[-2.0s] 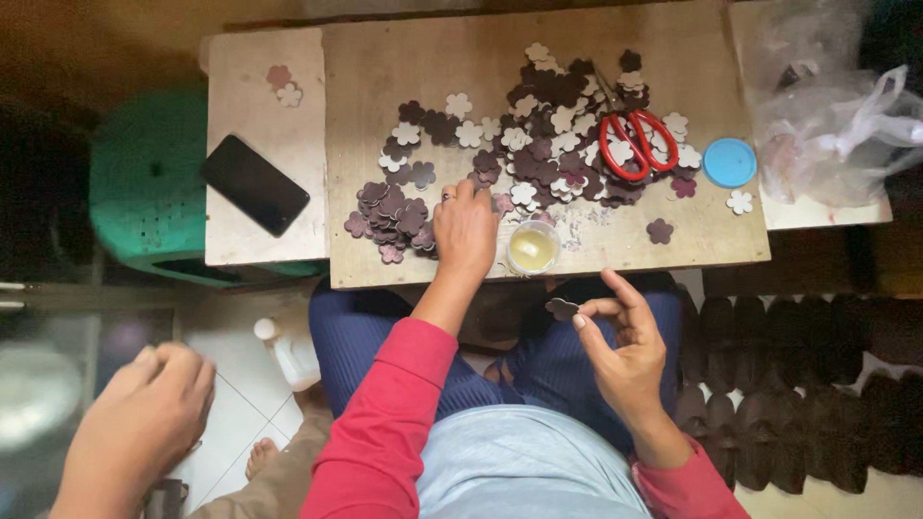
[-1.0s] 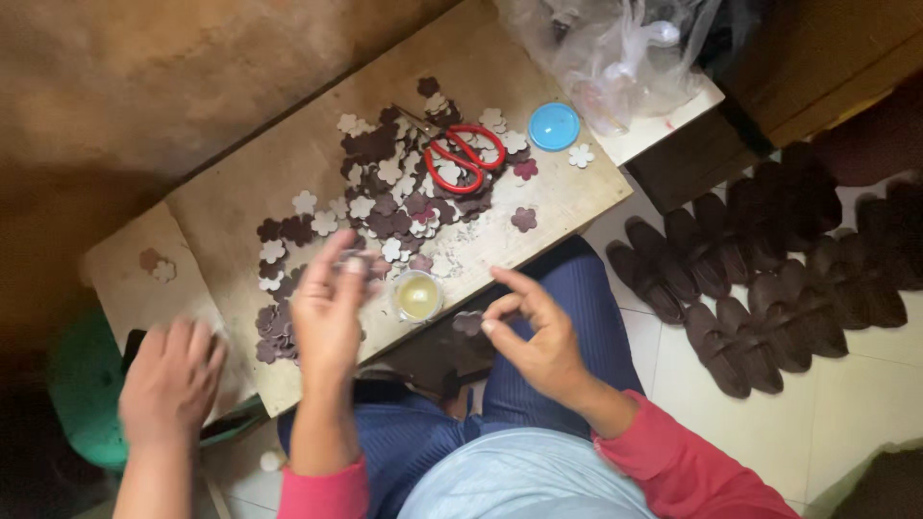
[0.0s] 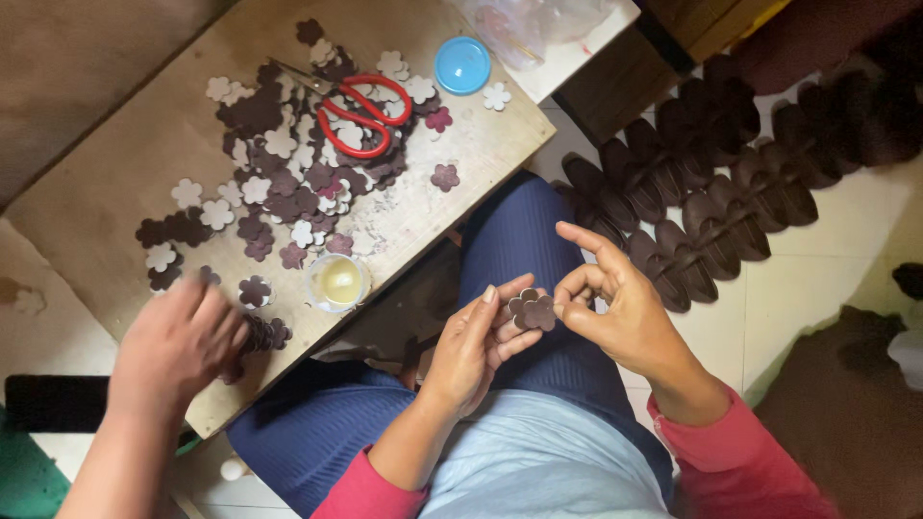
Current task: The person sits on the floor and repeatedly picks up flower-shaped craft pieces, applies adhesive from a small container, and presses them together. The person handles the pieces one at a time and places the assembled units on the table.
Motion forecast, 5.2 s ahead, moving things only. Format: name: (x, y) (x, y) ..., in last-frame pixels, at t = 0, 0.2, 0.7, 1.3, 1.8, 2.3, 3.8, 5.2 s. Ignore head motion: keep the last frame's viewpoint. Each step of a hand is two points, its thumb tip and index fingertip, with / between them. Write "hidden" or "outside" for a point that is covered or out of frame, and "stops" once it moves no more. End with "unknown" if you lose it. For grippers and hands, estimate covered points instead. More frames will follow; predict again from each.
dark brown flower cutout: (537, 313) (545, 317) (554, 322) (557, 323) (523, 312) (484, 326) (475, 329) hidden
brown flower cutout with white back: (525, 306) (535, 310) (546, 317) (553, 319) (517, 309) (480, 324) (473, 328) hidden
left hand: (489, 290)/(527, 281) (501, 294)/(538, 285) (516, 302)/(551, 294) (552, 322)/(561, 299) (516, 317)/(520, 286) (477, 333)/(464, 300) (483, 339)/(465, 300) (214, 346)/(148, 357)
right hand: (558, 309)/(561, 230) (566, 314)/(571, 235) (573, 319)/(576, 240) (575, 324)/(585, 244) (544, 322)/(551, 245) (500, 331)/(494, 256) (481, 333)/(475, 252) (519, 270)/(520, 230)

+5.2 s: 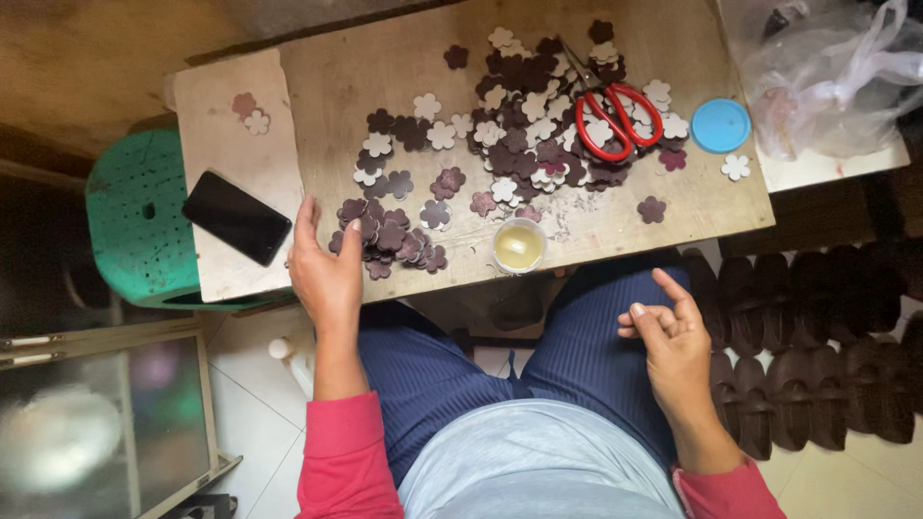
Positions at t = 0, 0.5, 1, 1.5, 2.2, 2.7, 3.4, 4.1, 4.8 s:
white and brown flower cutout: hidden hidden hidden (549, 268) (485, 306) (490, 299) (519, 306) (524, 313) (567, 304)
left hand: (350, 219)/(307, 196) (487, 268)/(474, 285) (516, 302)/(506, 311) (519, 300)/(526, 287) (474, 299)/(483, 287) (485, 302)/(485, 283) (505, 315)/(499, 277) (505, 312)/(495, 274) (467, 211)/(466, 203)
right hand: (637, 309)/(654, 275) (599, 237)/(630, 186) (537, 181)/(541, 118) (566, 273)/(597, 232) (518, 292)/(536, 251) (528, 301)/(554, 273) (544, 328)/(520, 307) (574, 315)/(556, 295) (587, 309)/(610, 265)

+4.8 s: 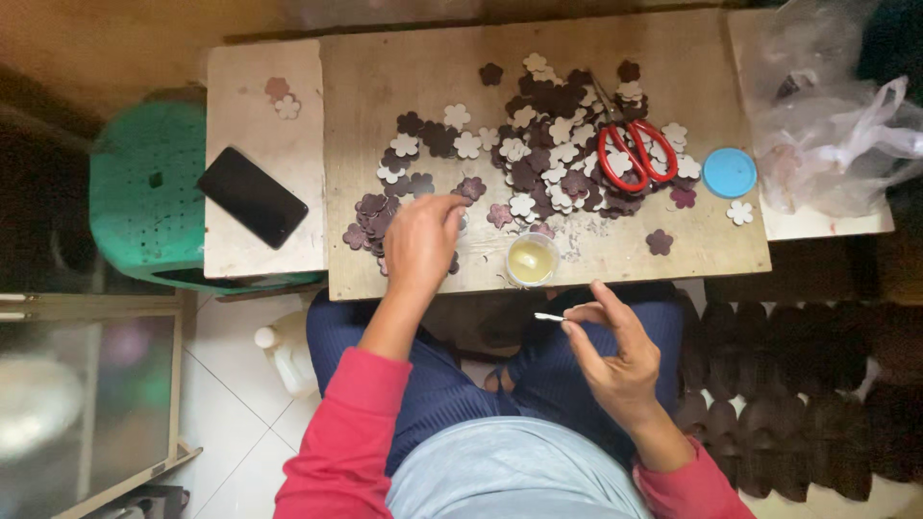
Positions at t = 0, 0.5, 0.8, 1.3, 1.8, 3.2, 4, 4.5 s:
white and brown flower cutout: (549, 317) (568, 322) (553, 323) (546, 324) (480, 317) (523, 338) (519, 349) (519, 351)
dark brown flower cutout: hidden (460, 192) (465, 194) (474, 291) (490, 357) (500, 333) (512, 345) (513, 349)
left hand: (460, 213)/(460, 205) (464, 202)/(455, 193) (443, 179)/(471, 181) (477, 298)/(478, 282) (499, 365)/(462, 293) (487, 332)/(500, 310) (493, 327)/(521, 319) (514, 351)/(521, 330)
right hand: (569, 325)/(597, 282) (587, 332)/(620, 288) (572, 332)/(602, 287) (566, 333)/(596, 284) (504, 323)/(526, 280) (543, 333)/(558, 266) (535, 342)/(553, 268) (531, 345)/(550, 270)

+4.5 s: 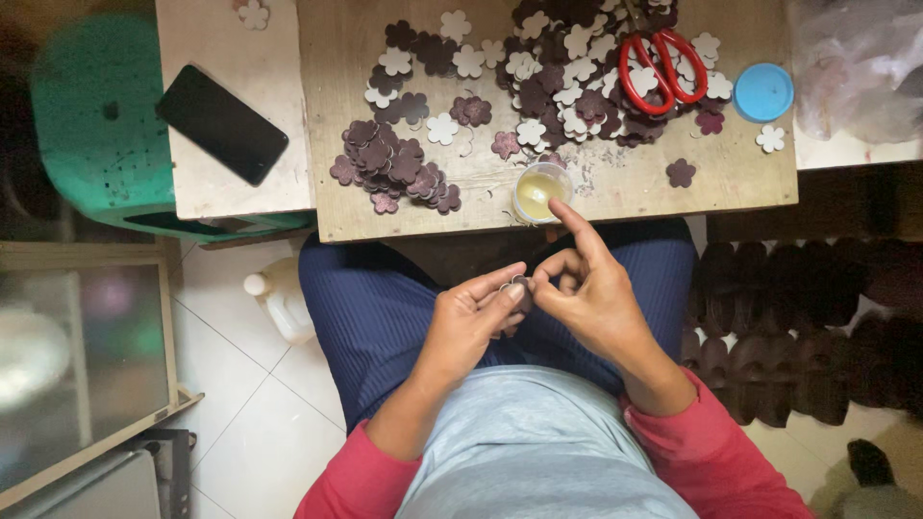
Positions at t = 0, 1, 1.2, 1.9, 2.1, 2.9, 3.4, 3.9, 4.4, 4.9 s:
white and brown flower cutout: (519, 291) (521, 278) (523, 278) (526, 285) (527, 287) (534, 274) (530, 275) (536, 270) (496, 234) hidden
dark brown flower cutout: (513, 288) (518, 274) (520, 275) (523, 282) (524, 284) (533, 271) (529, 274) (535, 271) (496, 234) hidden
left hand: (513, 291)/(522, 269) (513, 280)/(512, 264) (513, 282)/(513, 268) (493, 265)/(514, 265) (522, 282)/(516, 260) (527, 286)/(514, 259) (524, 275)/(515, 251) (540, 287)/(531, 253) (487, 239)/(476, 211) (449, 155)/(444, 117)
right hand: (533, 284)/(557, 201) (540, 288)/(561, 221) (538, 292)/(563, 219) (543, 292)/(563, 219) (540, 296)/(561, 221) (550, 279)/(574, 216) (539, 288)/(567, 219) (550, 272)/(574, 210) (570, 250)/(603, 194) (619, 243)/(653, 200)

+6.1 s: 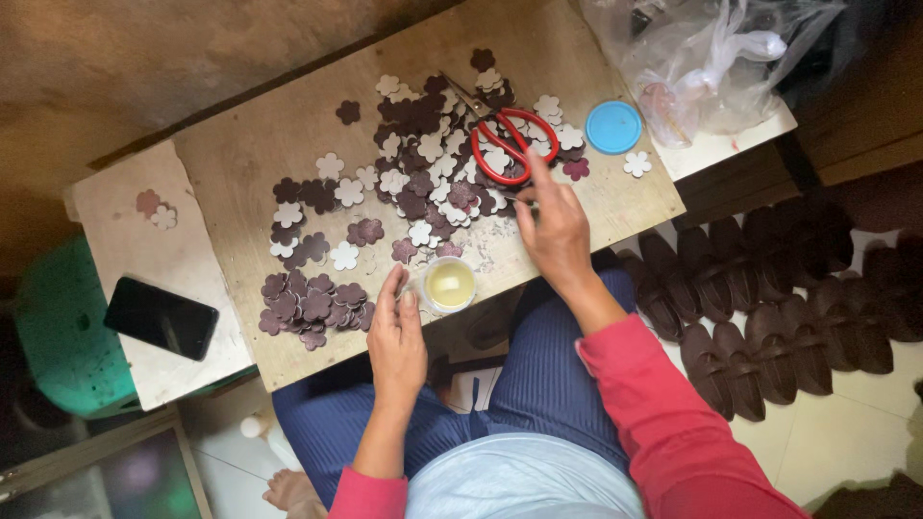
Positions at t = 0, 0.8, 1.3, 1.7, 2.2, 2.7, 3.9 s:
white and brown flower cutout: hidden (432, 358) (425, 348) (425, 343) (447, 347) (451, 349) (455, 356)
left hand: (408, 292)/(397, 266) (429, 362)/(428, 347) (424, 355)/(422, 333) (420, 349)/(417, 323) (432, 359)/(425, 317) (433, 363)/(424, 318) (443, 356)/(438, 315)
right hand: (519, 203)/(539, 144) (448, 321)/(458, 277) (441, 317)/(460, 279) (454, 337)/(473, 300) (475, 366)/(445, 353) (470, 374)/(438, 356) (469, 369)/(456, 352)

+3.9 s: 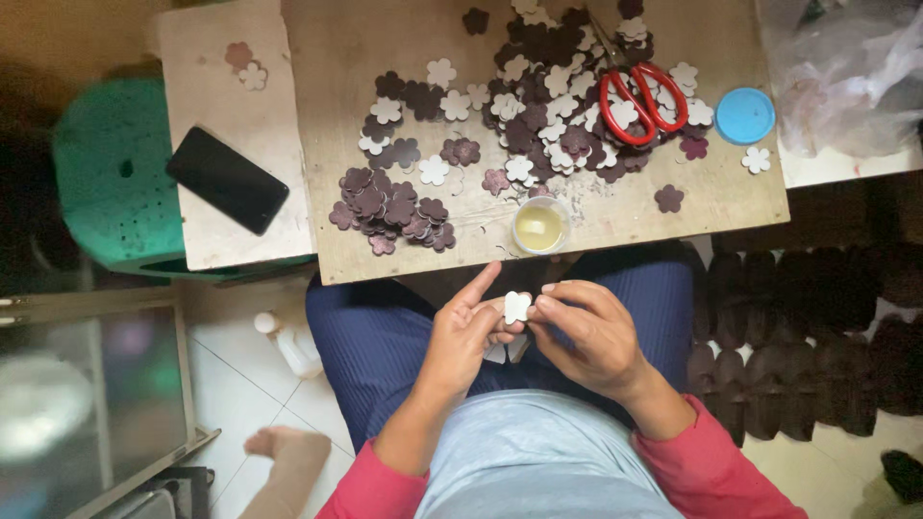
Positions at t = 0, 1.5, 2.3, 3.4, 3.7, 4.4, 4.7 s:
white and brown flower cutout: (516, 306) (552, 294) (538, 314) (531, 314) (529, 308) (526, 316) (523, 312)
white and brown flower cutout: (434, 169) hidden (522, 311) stops
left hand: (498, 303)/(496, 264) (433, 153)/(438, 130) (510, 300)/(526, 283) (512, 301)/(529, 286) (527, 315)/(513, 268) (524, 319)/(507, 268) (515, 315)/(495, 264)
right hand: (534, 321)/(542, 297) (566, 297)/(598, 240) (558, 309)/(569, 237) (549, 311)/(570, 237) (546, 310)/(569, 238) (541, 313)/(572, 240) (559, 301)/(588, 235)

